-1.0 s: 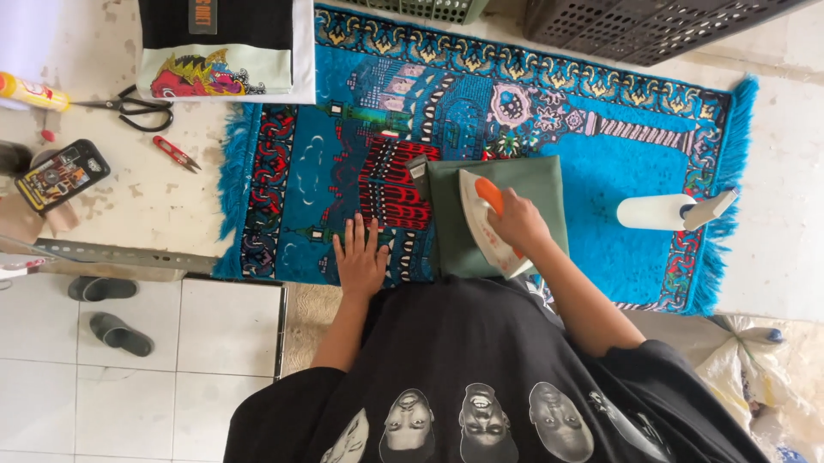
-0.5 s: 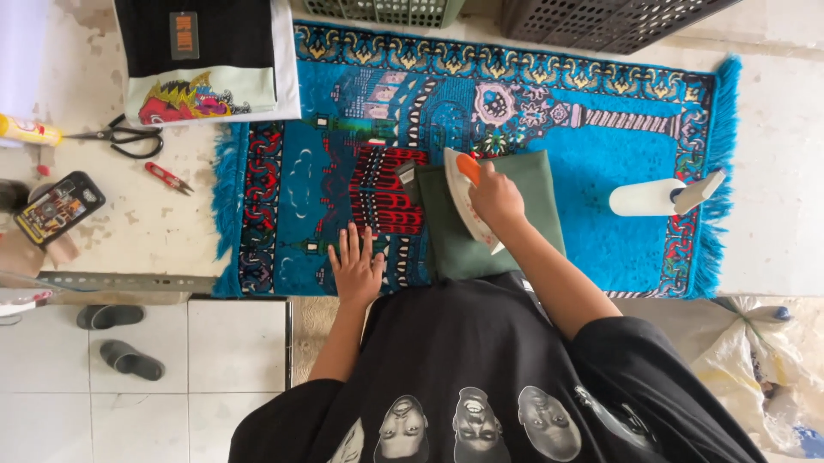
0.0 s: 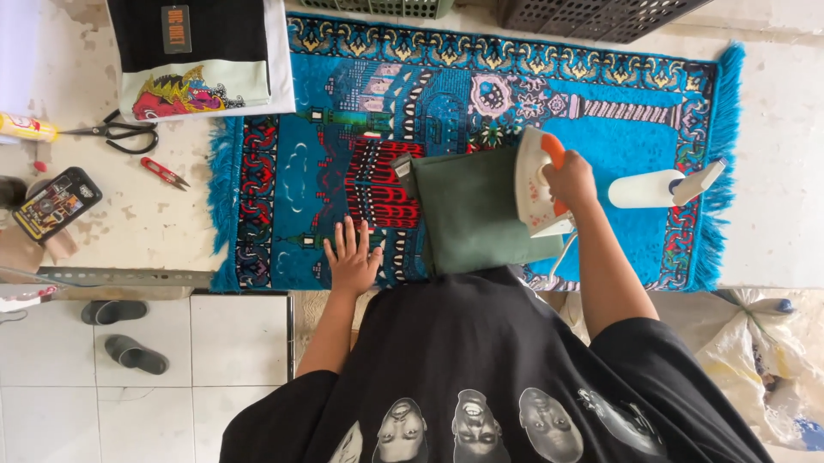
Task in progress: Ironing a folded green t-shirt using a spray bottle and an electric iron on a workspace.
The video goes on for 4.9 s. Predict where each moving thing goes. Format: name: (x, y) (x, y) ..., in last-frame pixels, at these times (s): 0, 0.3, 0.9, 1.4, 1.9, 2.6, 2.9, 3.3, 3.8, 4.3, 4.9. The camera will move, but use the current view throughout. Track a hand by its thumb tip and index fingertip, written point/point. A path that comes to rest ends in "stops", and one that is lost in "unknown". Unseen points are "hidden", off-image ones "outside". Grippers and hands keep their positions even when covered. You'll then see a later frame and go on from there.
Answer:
white electric iron with orange handle: (542, 183) (469, 203) (549, 184) (564, 195) (544, 219) (541, 190) (490, 191) (458, 246) (523, 247) (481, 202) (545, 185)
right hand: (548, 169)/(557, 163) (466, 200)/(479, 188) (552, 176)/(566, 168) (574, 191)/(584, 185) (548, 224)/(560, 209) (545, 182)/(558, 175) (493, 183)/(497, 172) (453, 260)/(465, 249) (524, 257)/(537, 254) (487, 193)/(491, 181) (552, 179)/(559, 166)

